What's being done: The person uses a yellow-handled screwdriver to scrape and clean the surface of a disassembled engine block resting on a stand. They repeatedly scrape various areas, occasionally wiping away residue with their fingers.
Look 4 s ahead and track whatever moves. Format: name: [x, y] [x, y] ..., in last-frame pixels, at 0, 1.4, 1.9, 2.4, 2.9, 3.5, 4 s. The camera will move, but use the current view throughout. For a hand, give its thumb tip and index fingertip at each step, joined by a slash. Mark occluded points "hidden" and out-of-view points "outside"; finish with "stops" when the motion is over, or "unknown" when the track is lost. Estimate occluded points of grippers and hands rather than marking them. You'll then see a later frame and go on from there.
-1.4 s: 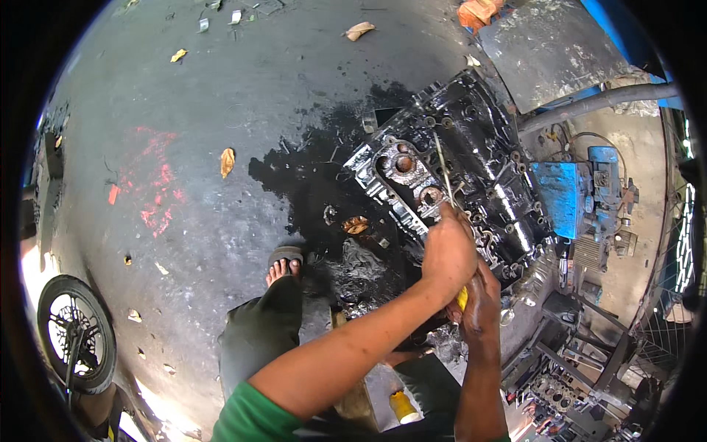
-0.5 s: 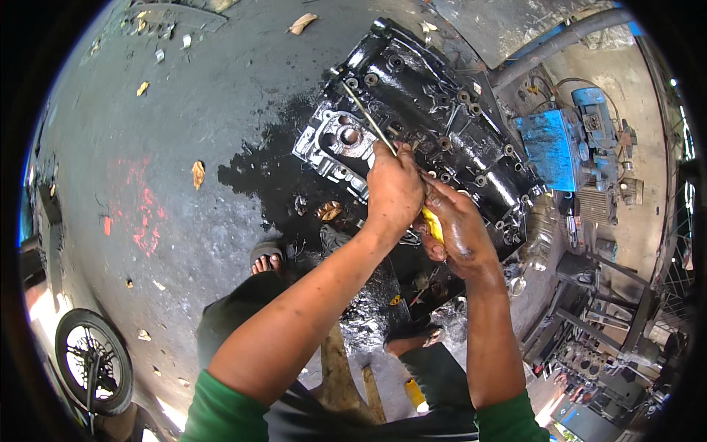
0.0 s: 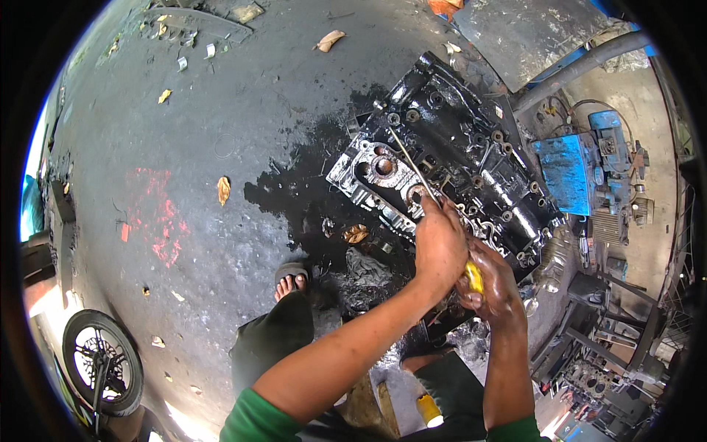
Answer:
yellow-handled screwdriver: [444, 212] [438, 203] [431, 205] [443, 203] [437, 214] [395, 228] [394, 221]
left hand: [445, 201]/[434, 205] [437, 186]/[432, 197] [429, 181]/[430, 191] [434, 178]/[446, 189] [427, 181]/[418, 196] [401, 186]/[399, 191] [402, 186]/[398, 188]
right hand: [470, 242]/[450, 232] [465, 227]/[445, 217] [458, 227]/[438, 218] [457, 226]/[445, 203] [459, 237]/[435, 206] [411, 250]/[401, 212] [412, 250]/[399, 209]

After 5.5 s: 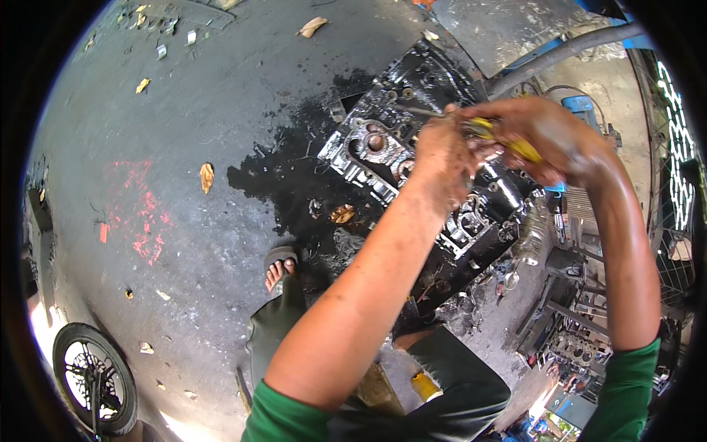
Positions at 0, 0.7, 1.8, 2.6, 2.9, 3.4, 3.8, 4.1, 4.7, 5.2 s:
yellow-handled screwdriver: [468, 124] [457, 144] [446, 125] [413, 182] [395, 169] [407, 185] [419, 185] [387, 178] [411, 176] [414, 169]
left hand: [449, 104]/[471, 116] [443, 127]/[466, 137] [431, 108]/[454, 117] [408, 155]/[420, 166] [395, 146]/[408, 158] [400, 149]/[412, 164] [409, 155]/[425, 170] [390, 153]/[400, 165] [406, 150]/[419, 162] [413, 154]/[425, 162]
right hand: [499, 128]/[476, 117] [489, 177]/[478, 146] [464, 128]/[454, 119] [426, 209]/[417, 181] [408, 193]/[406, 174] [419, 207]/[413, 188] [435, 211]/[424, 187] [398, 212]/[398, 192] [427, 208]/[418, 186] [436, 210]/[431, 189]

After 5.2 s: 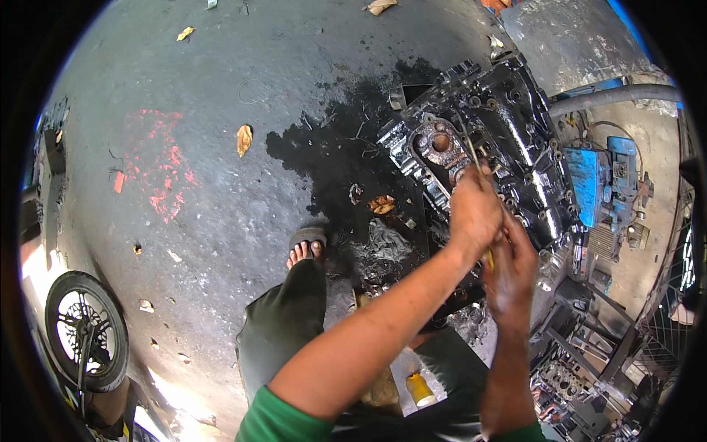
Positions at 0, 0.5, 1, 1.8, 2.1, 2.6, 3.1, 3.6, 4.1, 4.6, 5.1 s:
yellow-handled screwdriver: [481, 182] [492, 194] [493, 185] [503, 182] [503, 171] [498, 178] [504, 189] [492, 176] [510, 185] [501, 184] [507, 192]
left hand: [482, 167]/[489, 177] [468, 138]/[486, 152] [465, 145]/[490, 152] [480, 153]/[502, 172] [478, 146]/[508, 162] [468, 148]/[497, 171] [475, 153]/[503, 176] [468, 145]/[497, 170] [479, 148]/[513, 175] [471, 148]/[504, 176] [485, 158]/[510, 194]
right hand: [497, 232]/[494, 208] [511, 241]/[510, 211] [509, 220]/[505, 198] [521, 223]/[514, 206] [528, 217]/[521, 199] [514, 220]/[510, 204] [526, 224]/[518, 209] [512, 216]/[506, 204] [529, 221]/[523, 210] [515, 220]/[508, 213] [517, 239]/[509, 239]

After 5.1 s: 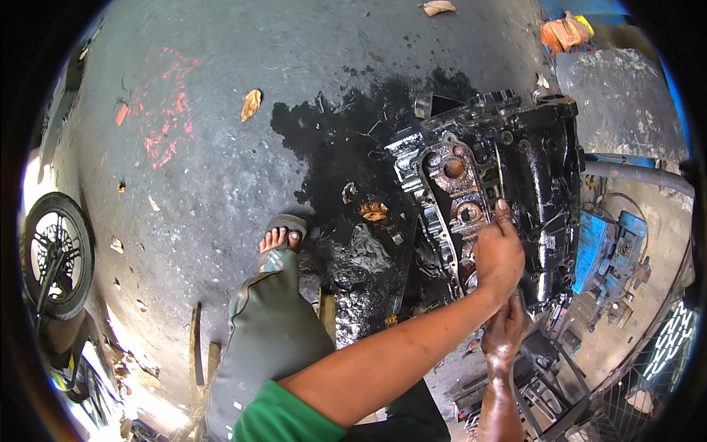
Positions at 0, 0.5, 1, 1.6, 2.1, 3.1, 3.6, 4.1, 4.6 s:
yellow-handled screwdriver: [508, 243] [506, 236] [499, 227] [495, 230] [495, 235] [491, 232] [473, 228] [451, 237] [433, 234]
left hand: [498, 200]/[511, 245] [487, 195]/[507, 235] [487, 179]/[512, 227] [488, 184]/[509, 231] [487, 185]/[510, 231] [477, 167]/[500, 204] [464, 160]/[478, 183] [468, 166]/[475, 174] [459, 165]/[463, 165]
right hand: [502, 294]/[494, 290] [507, 290]/[502, 272] [502, 276]/[502, 255] [506, 283]/[503, 262] [510, 288]/[508, 266] [493, 264]/[492, 243] [481, 260]/[476, 233] [471, 268]/[464, 239] [454, 275]/[441, 241]

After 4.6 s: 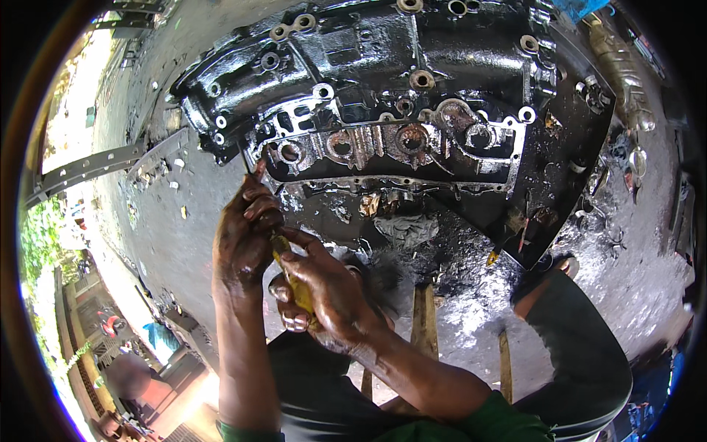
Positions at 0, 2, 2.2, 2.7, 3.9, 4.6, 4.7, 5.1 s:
yellow-handled screwdriver: [275, 234] [251, 244] [257, 236] [258, 250] [294, 228] [290, 222] [295, 219] [291, 215]
left hand: [245, 182]/[263, 163] [233, 191]/[251, 178] [243, 189]/[259, 173] [241, 192]/[257, 182] [260, 167]/[269, 158] [262, 161]/[272, 151] [269, 155]/[278, 146] [269, 159]/[272, 150]
right hand: [285, 251]/[275, 235] [257, 265]/[252, 244] [262, 249]/[259, 231] [258, 272]/[258, 252] [283, 268]/[287, 230] [273, 260]/[277, 232] [270, 253]/[277, 225] [268, 267]/[280, 230]

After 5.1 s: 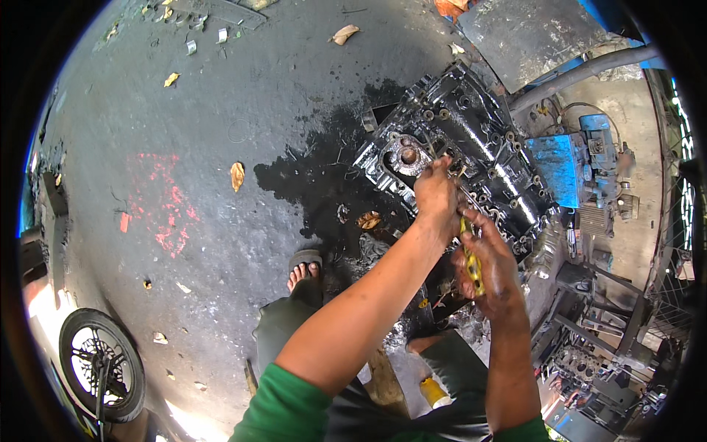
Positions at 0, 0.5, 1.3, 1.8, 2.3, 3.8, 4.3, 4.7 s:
yellow-handled screwdriver: [461, 212] [459, 206] [470, 196] [475, 194] [470, 192] [458, 193] [440, 203] [423, 205]
left hand: [437, 161]/[448, 162] [433, 148]/[445, 148] [435, 149]/[446, 146] [447, 144]/[456, 142] [441, 152]/[450, 148] [430, 143]/[438, 142] [431, 155]/[437, 155] [424, 161]/[434, 157]
right hand: [468, 233]/[462, 216] [462, 218]/[458, 202] [475, 210]/[469, 197] [481, 202]/[476, 191] [481, 210]/[476, 197] [468, 201]/[457, 186] [460, 213]/[447, 201] [442, 214]/[439, 208]

